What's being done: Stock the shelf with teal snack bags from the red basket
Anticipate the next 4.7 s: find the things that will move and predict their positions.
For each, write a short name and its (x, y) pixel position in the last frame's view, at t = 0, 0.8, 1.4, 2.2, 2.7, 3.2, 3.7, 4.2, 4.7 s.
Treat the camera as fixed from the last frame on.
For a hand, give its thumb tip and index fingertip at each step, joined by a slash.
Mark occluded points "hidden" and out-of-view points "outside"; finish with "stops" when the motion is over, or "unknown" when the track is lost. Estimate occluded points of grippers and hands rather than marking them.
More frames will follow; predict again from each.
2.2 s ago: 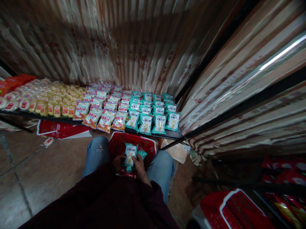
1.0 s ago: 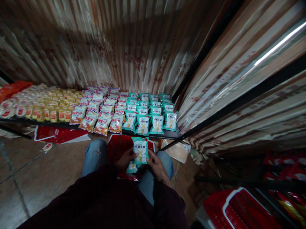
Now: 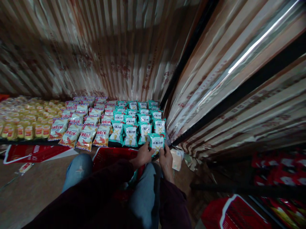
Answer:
teal snack bag: (156, 144) (164, 135) (164, 133) stops
left hand: (156, 150)/(153, 143) (159, 139)/(158, 134) (162, 137)/(157, 130) (161, 126)/(155, 121) (162, 125)/(154, 120) (162, 125)/(154, 121) (160, 136)/(156, 127) (147, 137)/(142, 130) (147, 133)/(141, 127)
right hand: (162, 148)/(163, 142) (164, 137)/(170, 133) (165, 136)/(171, 132) (166, 135)/(171, 132) (166, 134)/(171, 131) (166, 134)/(171, 131) (159, 139)/(165, 133) (149, 130)/(152, 123) (150, 127)/(155, 122)

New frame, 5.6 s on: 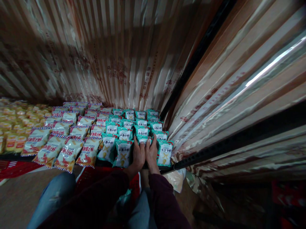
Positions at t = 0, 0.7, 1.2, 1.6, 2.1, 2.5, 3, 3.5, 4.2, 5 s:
teal snack bag: (123, 153) (123, 153) (123, 153) (123, 153) (123, 153) (123, 153) (123, 153) (123, 153) (126, 149) (129, 148)
right hand: (149, 140)/(154, 134) (149, 140)/(154, 134) (148, 138)/(154, 133) (147, 143)/(154, 136) (145, 151)/(151, 141) (146, 153)/(151, 144) (162, 154)/(170, 147) (157, 159)/(162, 150) (128, 150)/(136, 142) (132, 147)/(137, 140)

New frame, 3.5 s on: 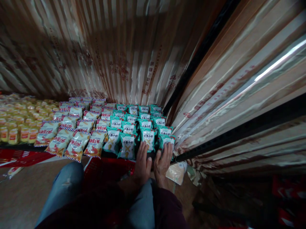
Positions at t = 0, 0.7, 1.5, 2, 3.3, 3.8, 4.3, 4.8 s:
teal snack bag: (127, 146) (131, 142) (133, 142) stops
left hand: (148, 157)/(147, 144) (128, 148)/(123, 140) (130, 139)/(127, 133) (131, 127)/(127, 124) (130, 124)/(129, 123) (129, 128)/(130, 126) (131, 142)/(126, 135) (131, 149)/(127, 138)
right hand: (159, 152)/(165, 143) (132, 143)/(139, 136) (135, 140)/(141, 134) (136, 140)/(142, 134) (135, 139)/(141, 132) (133, 141)/(139, 133) (135, 141)/(139, 133) (135, 148)/(140, 139)

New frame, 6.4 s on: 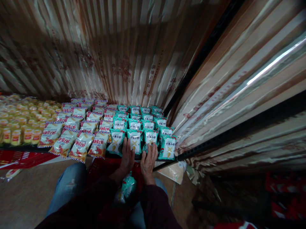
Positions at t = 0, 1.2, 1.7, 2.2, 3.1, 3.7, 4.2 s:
teal snack bag: (116, 141) (116, 140) (119, 138) (119, 135) (117, 137) stops
left hand: (133, 150)/(130, 140) (120, 152)/(118, 143) (115, 152)/(115, 143) (117, 148)/(117, 138) (129, 158)/(131, 146) (131, 152)/(133, 142) (131, 153)/(132, 143)
right hand: (145, 152)/(148, 144) (135, 159)/(136, 149) (117, 149)/(119, 141) (118, 145)/(120, 136) (135, 152)/(141, 144) (136, 148)/(139, 140) (136, 151)/(140, 141)

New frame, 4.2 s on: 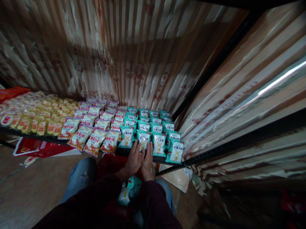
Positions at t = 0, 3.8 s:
teal snack bag: (123, 195) (121, 185)
left hand: (140, 153)/(141, 143) (120, 166)/(115, 174)
right hand: (145, 151)/(148, 143) (129, 180)/(125, 179)

